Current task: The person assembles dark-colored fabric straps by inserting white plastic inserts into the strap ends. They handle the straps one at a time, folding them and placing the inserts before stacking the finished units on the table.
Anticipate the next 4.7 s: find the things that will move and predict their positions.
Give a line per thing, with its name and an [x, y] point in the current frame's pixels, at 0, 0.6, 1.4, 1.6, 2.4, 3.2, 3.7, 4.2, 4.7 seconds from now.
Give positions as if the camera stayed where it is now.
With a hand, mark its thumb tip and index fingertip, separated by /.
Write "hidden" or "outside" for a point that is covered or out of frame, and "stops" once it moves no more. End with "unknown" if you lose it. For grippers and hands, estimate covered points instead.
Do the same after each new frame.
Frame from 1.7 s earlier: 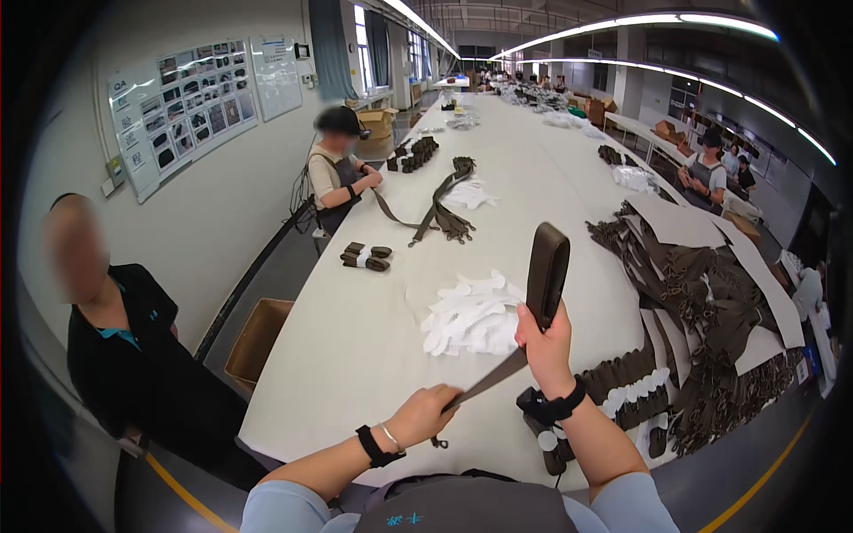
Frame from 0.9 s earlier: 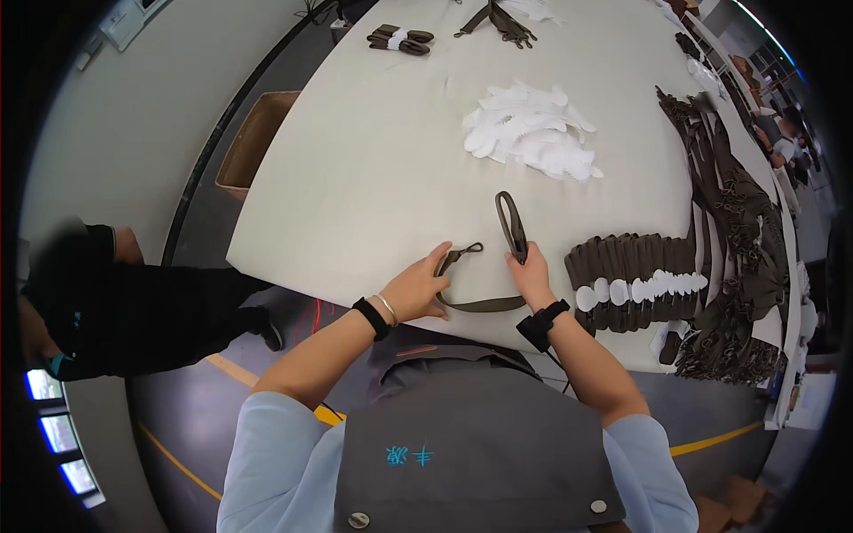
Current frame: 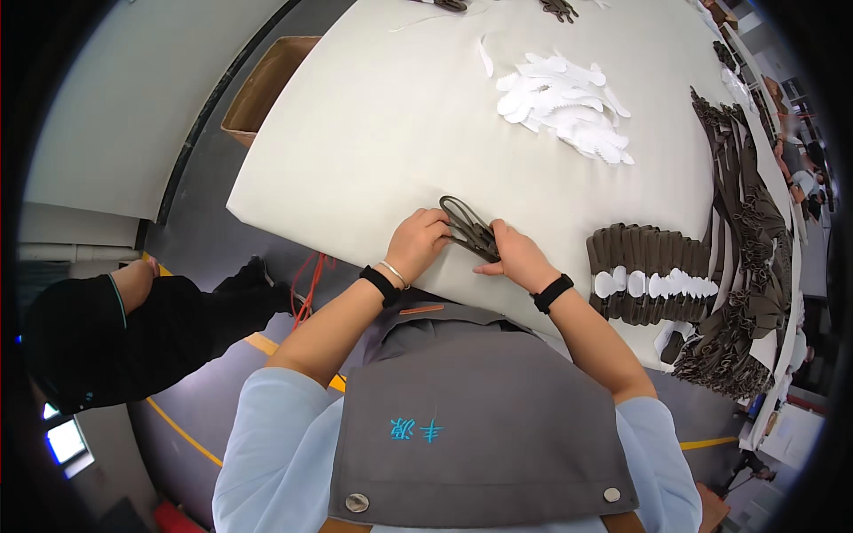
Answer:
dark olive fabric strap: [471, 231] [464, 225] [463, 224] [463, 225] [470, 229] [475, 225] [492, 228] [499, 235] [498, 228]
white serrated insert strip: hidden hidden hidden hidden hidden hidden hidden [598, 107] [664, 98]
left hand: [447, 240]/[447, 235] [437, 234]/[436, 230] [443, 231]/[440, 226] [439, 235]/[438, 217] [441, 227]/[455, 206] [459, 234]/[467, 221] [459, 228]/[471, 219] [462, 240]/[467, 222] [462, 229]/[465, 215]
right hand: [480, 263]/[497, 237] [484, 255]/[494, 237] [493, 243]/[496, 229] [493, 245]/[496, 228] [494, 242]/[496, 226] [487, 236]/[489, 221] [516, 186]/[521, 175] [604, 122]/[605, 113] [666, 105]/[670, 102]

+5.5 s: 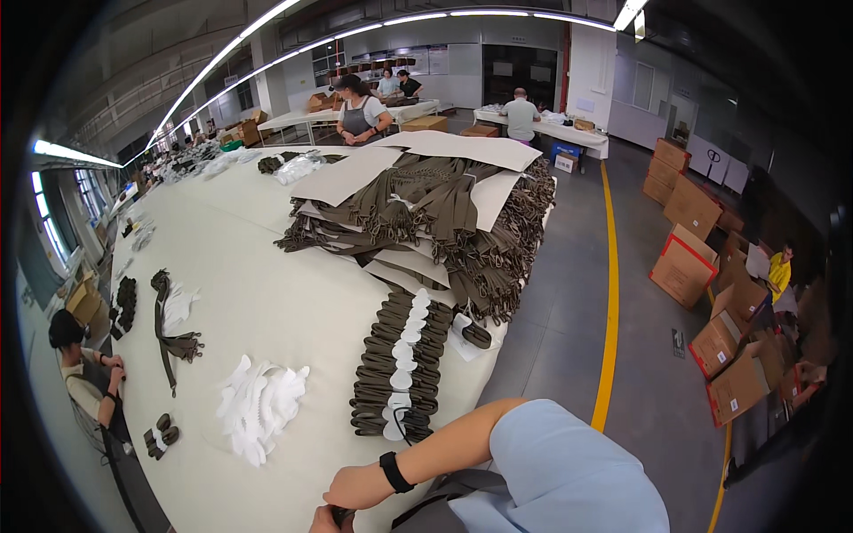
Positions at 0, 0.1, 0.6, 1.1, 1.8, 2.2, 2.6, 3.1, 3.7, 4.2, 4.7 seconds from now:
dark olive fabric strap: [340, 514] [338, 518] [333, 514] [330, 502] [349, 514] [356, 515] [356, 522] [380, 508] [379, 514] [383, 516] [376, 516]
white serrated insert strip: hidden hidden hidden [351, 516] [345, 509] [357, 512] [358, 514] [370, 513] stops
left hand: [347, 511]/[334, 506] [346, 512]/[331, 503] [347, 516]/[341, 510] [341, 517]/[335, 513] [358, 523]/[334, 514] [368, 526]/[340, 514] [372, 523]/[343, 508] [381, 528]/[347, 508] [375, 530]/[351, 519] [381, 532]/[355, 520] [385, 532]/[359, 515]
right hand: [346, 511]/[342, 500] [354, 516]/[341, 504] [339, 498]/[311, 512] [357, 505]/[350, 505] [339, 499]/[346, 498] [354, 505]/[363, 498] [352, 507]/[354, 500] [357, 506]/[359, 504] [365, 512]/[357, 499] [359, 508]/[367, 503] [384, 516]/[367, 506]

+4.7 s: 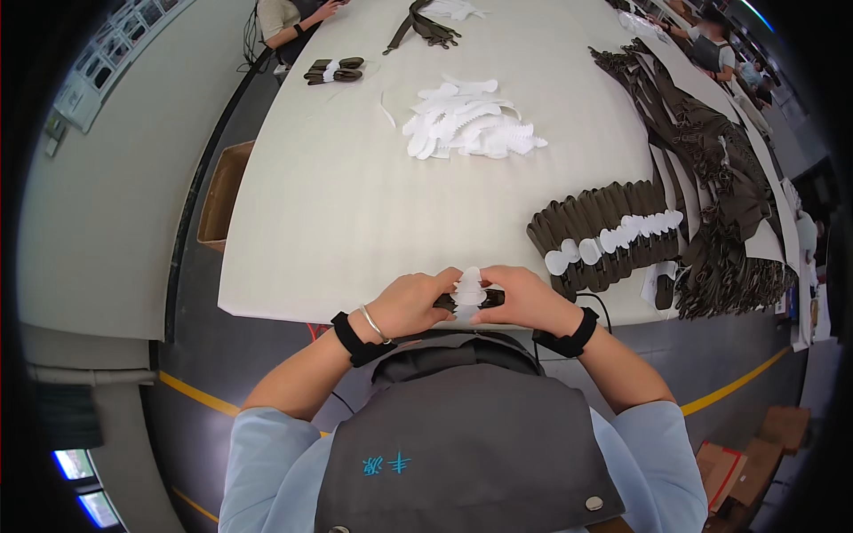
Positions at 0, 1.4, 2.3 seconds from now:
dark olive fabric strap: [469, 300] [553, 262] [551, 262]
white serrated insert strip: [468, 293] [555, 261] [553, 262]
left hand: [448, 317]/[453, 281] [472, 270]/[476, 264] [434, 293]/[433, 282]
right hand: [475, 307]/[473, 283] [566, 270]/[584, 264] [588, 306]/[606, 295]

